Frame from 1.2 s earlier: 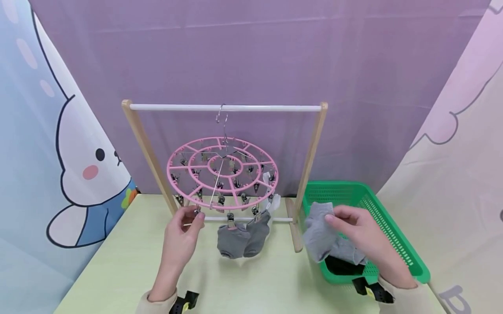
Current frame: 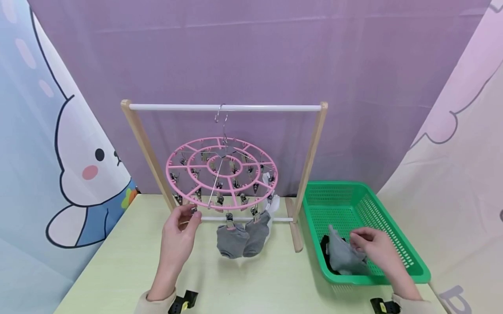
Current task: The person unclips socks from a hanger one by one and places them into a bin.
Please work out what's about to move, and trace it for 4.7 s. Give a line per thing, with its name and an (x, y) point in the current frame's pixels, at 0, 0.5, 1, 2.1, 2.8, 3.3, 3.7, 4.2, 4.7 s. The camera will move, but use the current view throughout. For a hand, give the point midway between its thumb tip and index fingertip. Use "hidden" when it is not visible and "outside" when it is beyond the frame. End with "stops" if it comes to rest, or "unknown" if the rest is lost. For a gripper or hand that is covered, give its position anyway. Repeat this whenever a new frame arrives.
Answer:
dark gray sock: (231, 242) (231, 242) (231, 242) (231, 242) (229, 245) (230, 248) (232, 249) stops
left hand: (196, 209) (194, 210) (194, 211) (196, 211) (203, 229) (223, 226) (227, 219) (231, 221) (231, 221)
right hand: (348, 235) (328, 222) (294, 218) (243, 232) (236, 235) (235, 237) stops

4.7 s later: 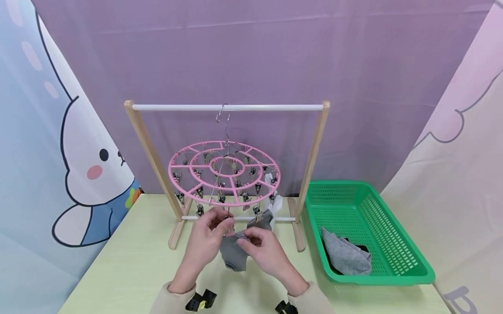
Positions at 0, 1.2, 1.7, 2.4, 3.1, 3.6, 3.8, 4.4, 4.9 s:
dark gray sock: (234, 251) (271, 245) (292, 235) (332, 225) (359, 235) (357, 245) stops
left hand: (232, 220) (217, 215) (210, 212) (201, 210) (199, 209) (196, 208) (190, 210) (219, 219) (227, 219)
right hand: (236, 239) (277, 230) (297, 219) (345, 210) (366, 216) (369, 227) (371, 230) (371, 234) (369, 226)

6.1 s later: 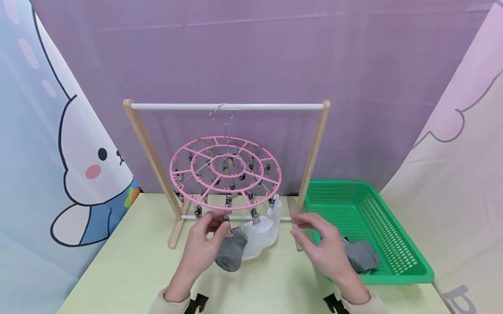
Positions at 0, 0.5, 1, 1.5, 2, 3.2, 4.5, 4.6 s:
dark gray sock: (231, 249) (231, 249) (232, 253) (231, 255) (230, 255) (262, 255) (324, 226) (329, 224)
left hand: (228, 219) (229, 219) (231, 219) (231, 221) (228, 224) (212, 214) (231, 221) (232, 220)
right hand: (291, 226) (256, 236) (241, 239) (237, 241) (236, 242) (266, 243) (333, 208) (338, 206)

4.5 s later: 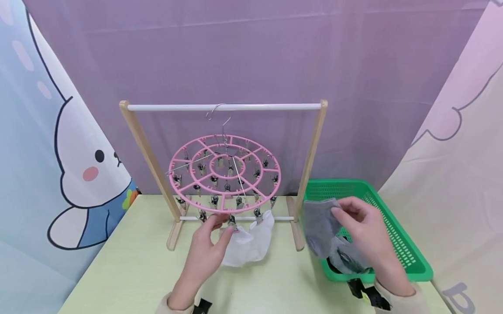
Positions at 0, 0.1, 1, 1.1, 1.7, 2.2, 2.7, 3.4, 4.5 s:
dark gray sock: (321, 227) (326, 225) (352, 241) (355, 243) (360, 251) stops
white sock: (238, 248) (238, 248) (238, 248) (238, 248) (238, 248) (238, 248) (238, 248) (235, 255) (244, 258)
right hand: (331, 208) (336, 206) (362, 225) (365, 227) (356, 222) (313, 219) (265, 230) (239, 242) (248, 246)

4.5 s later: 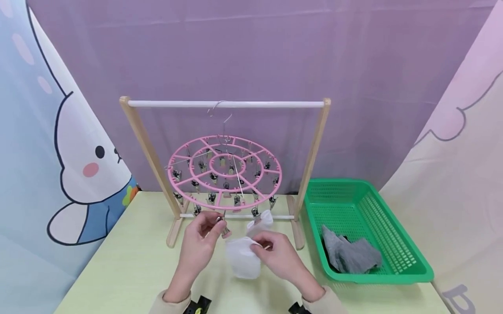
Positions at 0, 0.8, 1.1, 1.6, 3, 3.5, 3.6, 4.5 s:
white sock: (244, 257) (294, 233) (315, 222) (341, 224) (340, 261) stops
white sock: (260, 222) (260, 222) (260, 222) (260, 222) (260, 222) (260, 222) (260, 222) (223, 256)
left hand: (223, 221) (213, 216) (210, 216) (206, 215) (203, 215) (204, 214) (205, 213) (199, 214)
right hand: (248, 245) (305, 221) (330, 211) (359, 211) (321, 225) (263, 234) (255, 236) (239, 231)

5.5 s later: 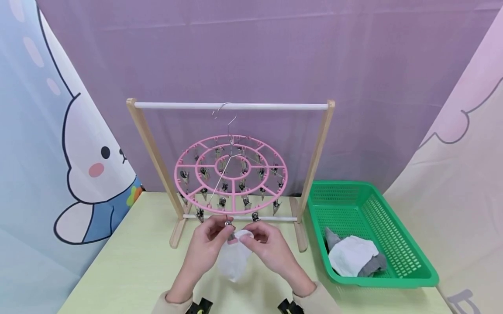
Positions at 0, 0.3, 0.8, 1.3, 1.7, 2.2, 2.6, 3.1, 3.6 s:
white sock: (235, 256) (236, 256) (236, 259) (261, 261) (289, 248) (323, 233) (345, 227) (354, 239) (359, 240)
left hand: (232, 225) (234, 228) (234, 228) (229, 225) (223, 221) (217, 217) stops
right hand: (240, 235) (241, 235) (242, 245) (265, 245) (297, 230) (336, 215) (358, 210) (366, 220) (380, 223)

